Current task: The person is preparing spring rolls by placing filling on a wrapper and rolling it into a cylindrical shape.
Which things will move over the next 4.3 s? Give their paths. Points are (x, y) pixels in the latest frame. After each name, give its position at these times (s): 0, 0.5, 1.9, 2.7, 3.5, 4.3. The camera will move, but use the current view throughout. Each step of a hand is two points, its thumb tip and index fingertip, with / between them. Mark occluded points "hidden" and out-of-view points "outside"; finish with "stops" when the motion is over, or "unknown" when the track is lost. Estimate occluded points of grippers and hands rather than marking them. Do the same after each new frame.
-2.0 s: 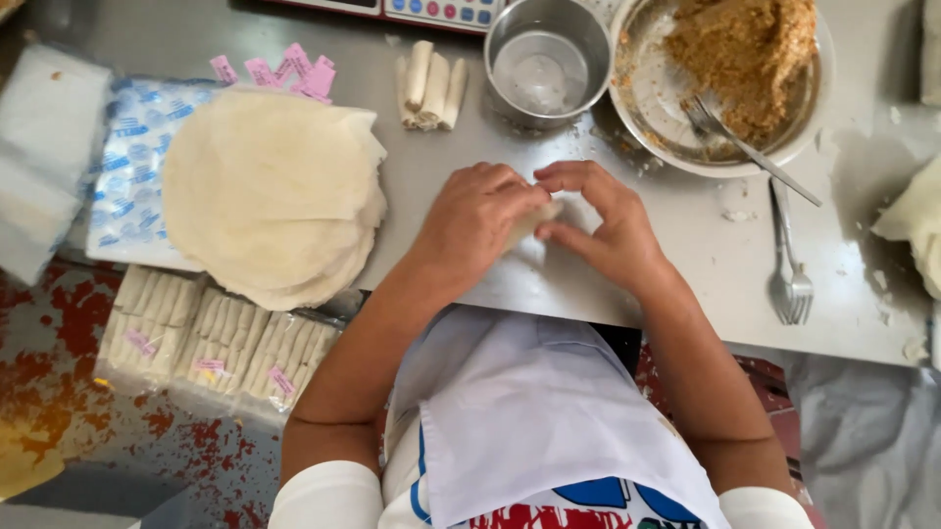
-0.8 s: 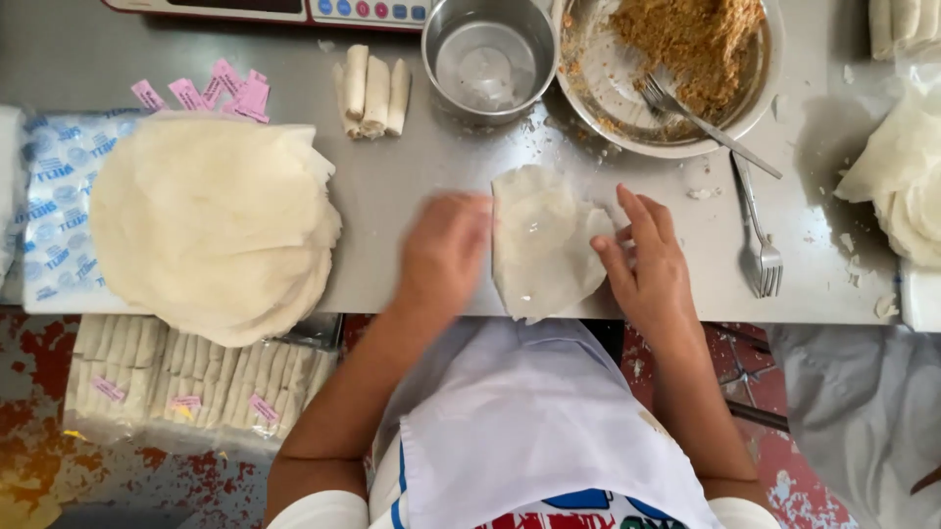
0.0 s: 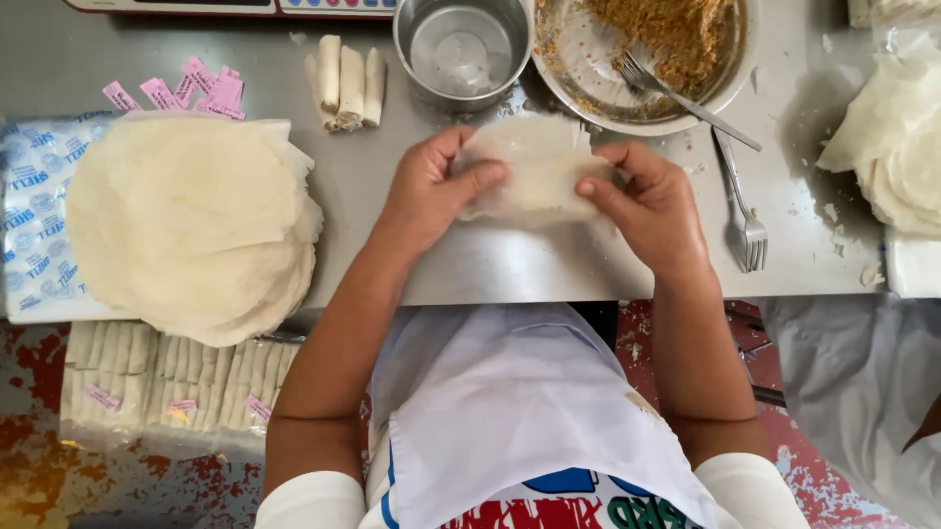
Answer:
thin spring roll wrapper: (532, 173) (497, 220) (498, 229) stops
metal fork: (685, 101) (685, 101) (683, 96) (750, 69) (570, 243) (561, 193)
left hand: (507, 172)/(498, 156) (504, 143)/(509, 110) (491, 300)/(502, 249) (505, 301)/(505, 258) (512, 306)/(481, 226) (516, 312)/(507, 269)
right hand: (578, 186)/(589, 159) (568, 270)/(577, 218) (694, 119)/(715, 97) (796, 81)/(765, 73) (628, 241)/(605, 242) (612, 199)/(591, 201)

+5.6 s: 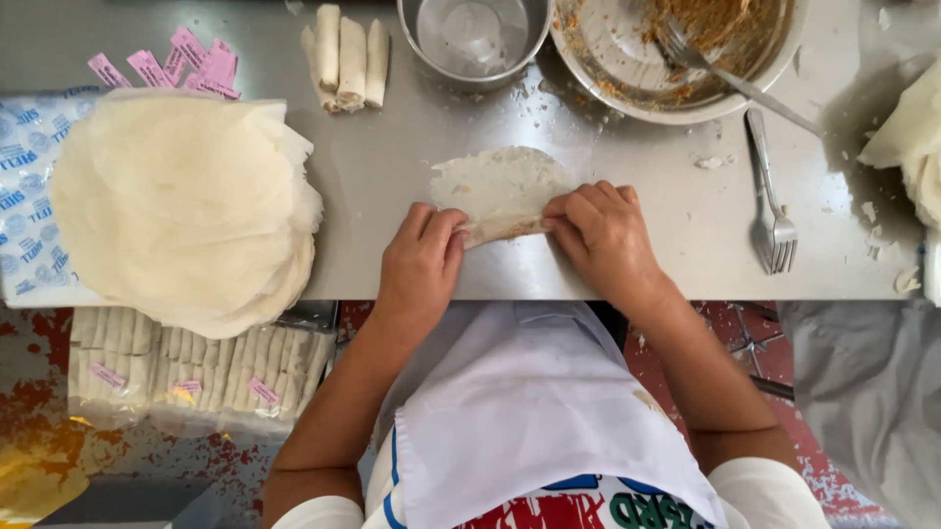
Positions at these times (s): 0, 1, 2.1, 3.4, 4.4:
thin spring roll wrapper: (503, 206) (483, 204) (500, 187) (498, 199) (493, 179)
left hand: (464, 232)/(462, 220) (452, 247)/(435, 226) (498, 231)/(511, 215) (487, 241)/(489, 219) (491, 211)/(485, 195)
right hand: (545, 221)/(550, 214) (523, 232)/(511, 219) (459, 66)/(497, 64) (517, 235)/(519, 220) (503, 204)/(502, 205)

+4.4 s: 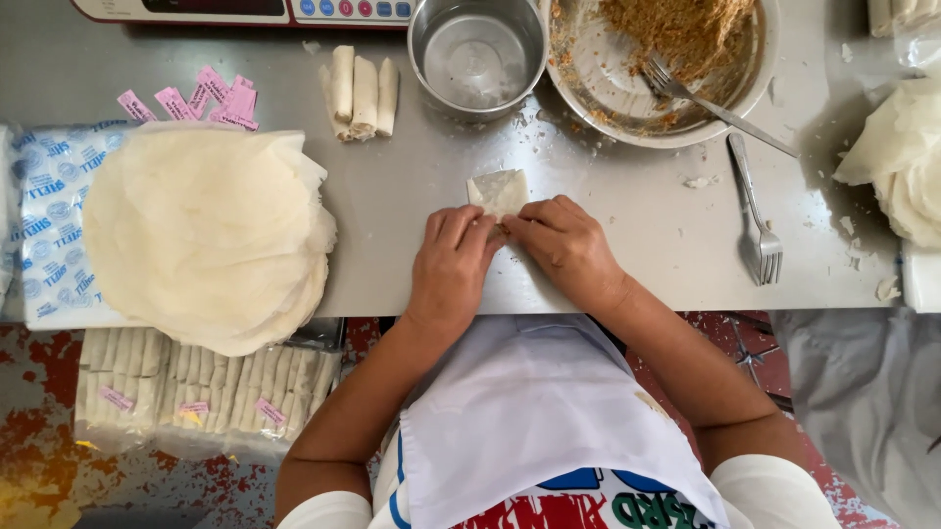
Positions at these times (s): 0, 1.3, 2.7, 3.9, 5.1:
thin spring roll wrapper: (498, 203) (494, 195) (505, 185) (525, 240) (411, 110)
left hand: (498, 232)/(492, 217) (482, 214)/(488, 209) (474, 206)/(483, 159) (509, 250)/(521, 203) (335, 214)/(289, 159)
right hand: (510, 225)/(508, 227) (502, 215)/(503, 206) (515, 195)/(514, 166) (527, 242)/(533, 243) (472, 263)/(478, 203)

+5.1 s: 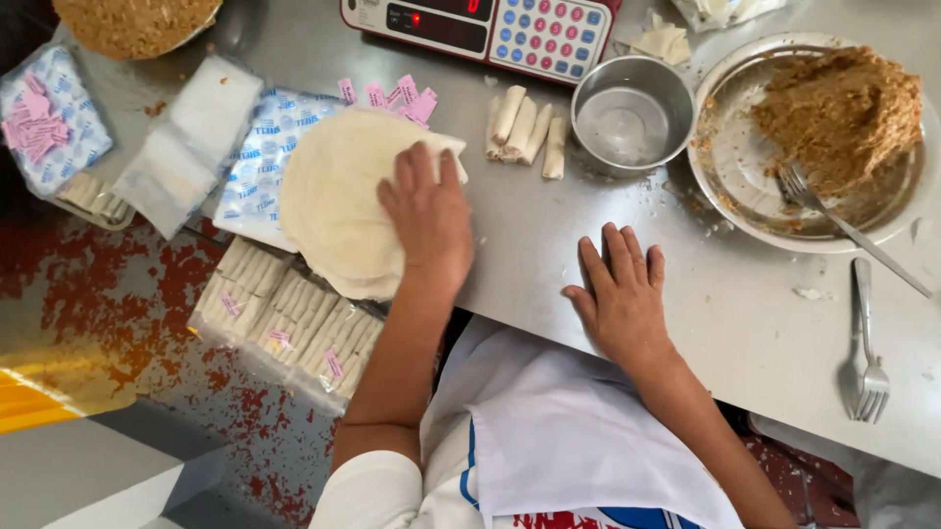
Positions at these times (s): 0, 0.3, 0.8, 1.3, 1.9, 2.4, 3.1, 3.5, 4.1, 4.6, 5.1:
metal fork: (850, 231) (850, 231) (850, 231) (850, 231) (850, 231) (829, 208) (899, 163) (855, 178) (642, 324) (661, 332) (866, 198)
thin spring roll wrapper: hidden (362, 191) (627, 257) (638, 262) (659, 246) (601, 272) (604, 283) stops
thin spring roll wrapper: hidden (363, 195) (563, 268) (484, 245) (370, 199) stops
left hand: (462, 213)/(446, 159) (441, 185)/(429, 184) (560, 191)/(553, 191) (467, 222)/(484, 206) (626, 236)/(641, 226) (599, 313)/(608, 313) (585, 346)/(614, 306) (587, 344)/(615, 303) (606, 338)/(586, 256) (601, 343)/(599, 279) (595, 339)/(598, 286)
right hand: (561, 292)/(584, 242) (563, 290)/(583, 244) (628, 259)/(634, 264) (688, 254)/(693, 252) (713, 249)/(700, 239) (823, 236)/(850, 219) (922, 199)/(927, 179) (850, 211)/(861, 186) (665, 335)/(643, 326) (697, 341)/(669, 340) (867, 231)/(861, 204)

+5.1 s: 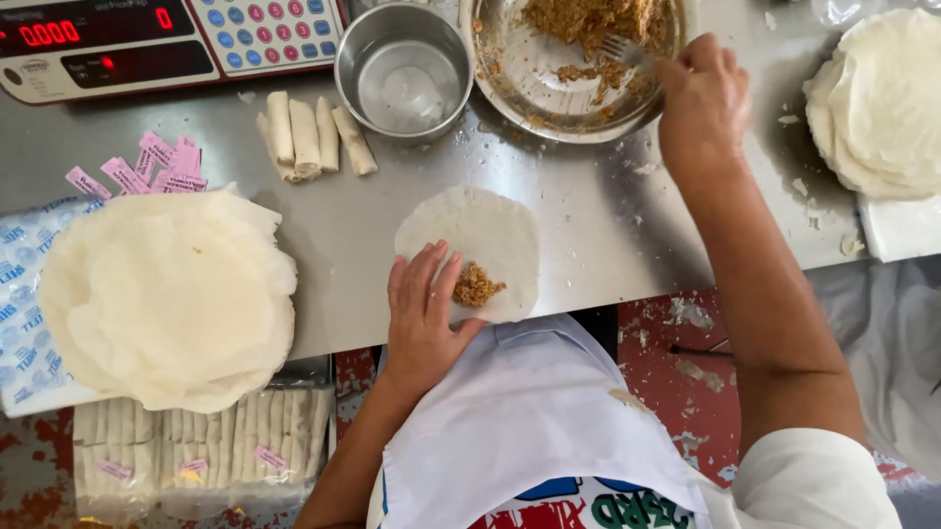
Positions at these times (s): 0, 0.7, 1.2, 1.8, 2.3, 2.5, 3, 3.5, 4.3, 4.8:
metal fork: (650, 60) (603, 74) (569, 135) (531, 273) (649, 107) stops
thin spring roll wrapper: (469, 254) (469, 254) (469, 254) (467, 255) (482, 227) (462, 227) (463, 240) (470, 235) (439, 237) (455, 228)
left hand: (487, 308)/(459, 263) (486, 310)/(460, 261) (489, 309)/(456, 264) (485, 320)/(479, 312) (456, 235)/(453, 236) (460, 240)/(466, 212) (467, 281)/(474, 262) (460, 258)/(471, 258) (413, 275)/(412, 264) (473, 270)/(469, 246)
right hand: (665, 90)/(650, 66) (641, 97)/(619, 72) (618, 138)/(575, 126) (568, 262)/(544, 272) (619, 148)/(592, 151) (481, 268)/(473, 240) (495, 275)/(494, 261) (522, 252)/(524, 233) (475, 269)/(456, 259) (491, 227)/(474, 216)

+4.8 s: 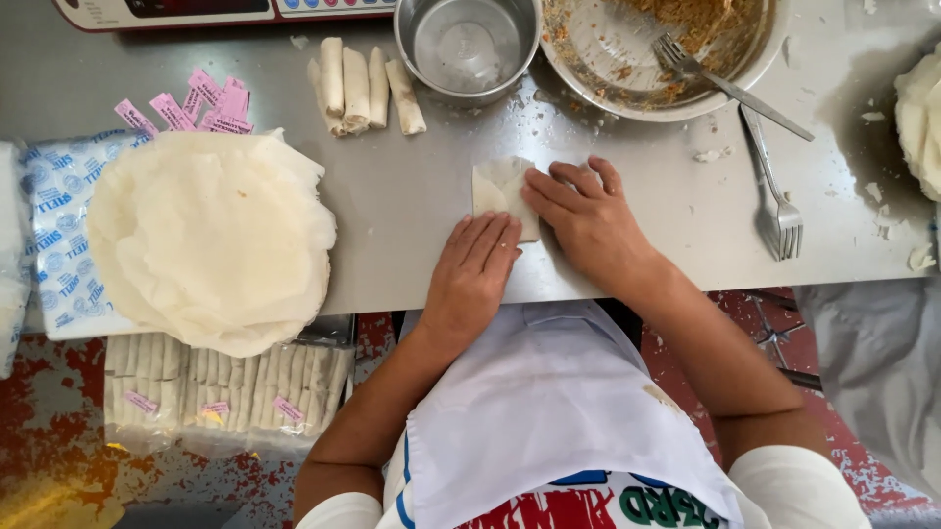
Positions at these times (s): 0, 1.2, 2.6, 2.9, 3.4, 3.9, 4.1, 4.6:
thin spring roll wrapper: (504, 200) (512, 223) (507, 196) (505, 189) (508, 177) (506, 157) (509, 155) (520, 202)
left hand: (519, 245)/(519, 219) (520, 247)/(519, 222) (490, 214)/(497, 206) (483, 179)/(488, 183) (494, 209)/(491, 160) (482, 156)/(485, 151) (494, 152)/(503, 127) (521, 222)/(502, 158)
right hand: (544, 202)/(526, 189) (501, 216)/(465, 177) (521, 214)/(523, 201) (523, 186)/(522, 178) (519, 188)/(517, 159) (523, 147)/(526, 145) (511, 159)/(518, 144) (521, 197)/(515, 150)

